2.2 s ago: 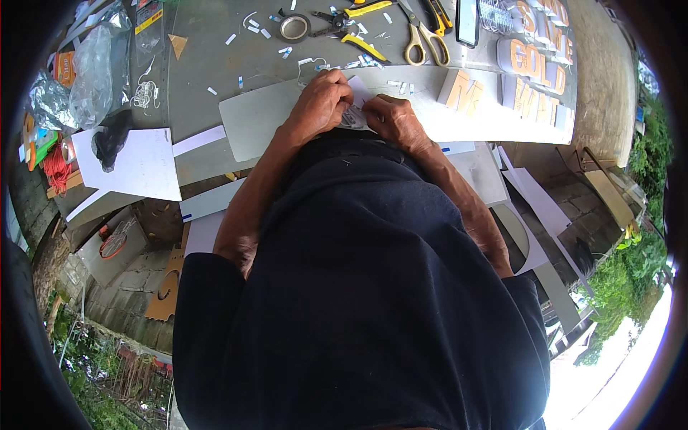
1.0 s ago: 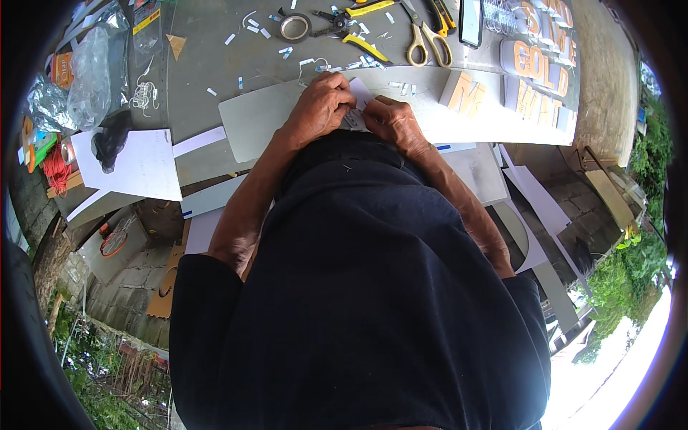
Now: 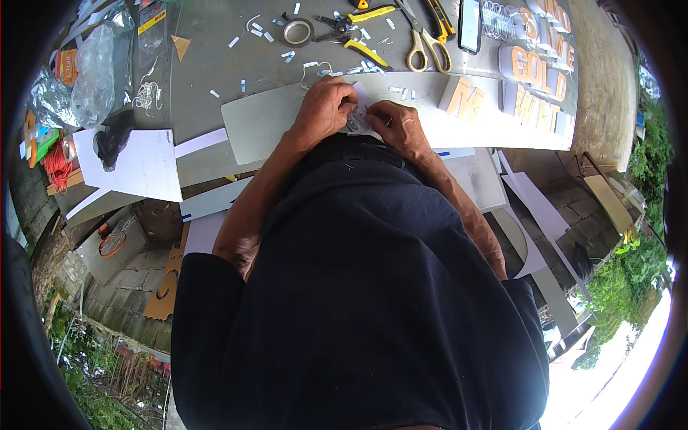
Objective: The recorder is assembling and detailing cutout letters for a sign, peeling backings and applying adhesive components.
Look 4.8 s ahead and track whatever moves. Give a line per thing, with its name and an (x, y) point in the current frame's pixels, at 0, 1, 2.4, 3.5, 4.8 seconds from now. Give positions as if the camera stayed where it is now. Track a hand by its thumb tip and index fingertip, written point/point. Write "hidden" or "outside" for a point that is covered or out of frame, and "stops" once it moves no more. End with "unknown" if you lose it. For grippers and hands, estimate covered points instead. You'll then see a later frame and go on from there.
white wired LED module string: (319, 68) (319, 68) (322, 58) (326, 69) (353, 85)
left hand: (351, 106)/(352, 99) (337, 111)/(348, 105) (355, 90)/(359, 89) (355, 122)/(360, 109) (356, 126)/(359, 113)
right hand: (370, 117)/(370, 112) (365, 136)/(358, 124) (366, 105)/(366, 105) (366, 96)/(372, 98) (378, 110)/(376, 104)

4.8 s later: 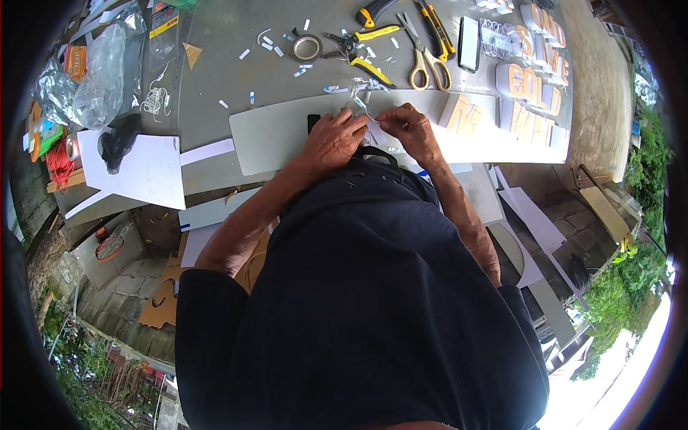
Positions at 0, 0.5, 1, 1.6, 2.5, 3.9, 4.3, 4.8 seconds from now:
white cutout letter: (371, 131) (370, 136) (372, 136) (381, 134) (397, 138) (366, 129) stops
white wired LED module string: (358, 101) (363, 107) (356, 108) (350, 105) (347, 104) (341, 107) (337, 110) (313, 68)
left hand: (359, 142)/(363, 129) (356, 141)/(363, 129) (356, 141)/(363, 131) (351, 142)/(361, 130) (352, 140)/(358, 129) (342, 123)/(343, 115) (337, 105)/(334, 99) (330, 91)/(330, 78)
right hand: (381, 126)/(378, 121) (382, 136)/(381, 133) (382, 137)/(385, 129) (377, 131)/(380, 127) (371, 133)/(373, 126) (378, 112)/(378, 107) (387, 109)/(381, 107) (382, 105)/(382, 99)

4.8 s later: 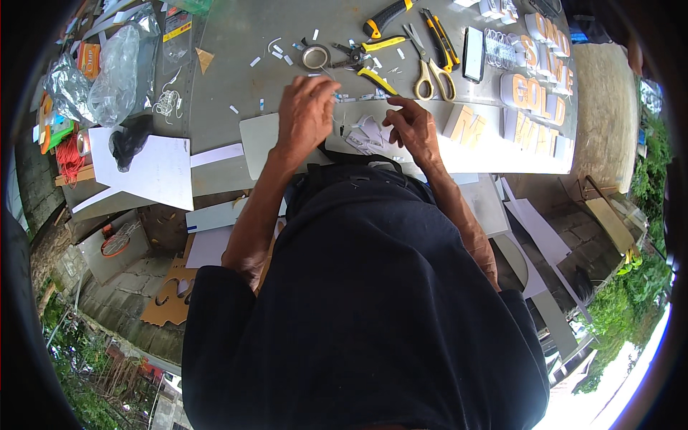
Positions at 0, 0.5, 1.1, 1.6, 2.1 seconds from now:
left hand: (337, 100)/(337, 87) (368, 124)/(360, 118) (364, 123)/(363, 121) (366, 127)/(369, 122) (364, 128)/(361, 123)
right hand: (388, 115)/(388, 108) (381, 131)/(383, 124) (377, 133)/(379, 124) (372, 135)/(377, 130) (391, 114)/(391, 111)

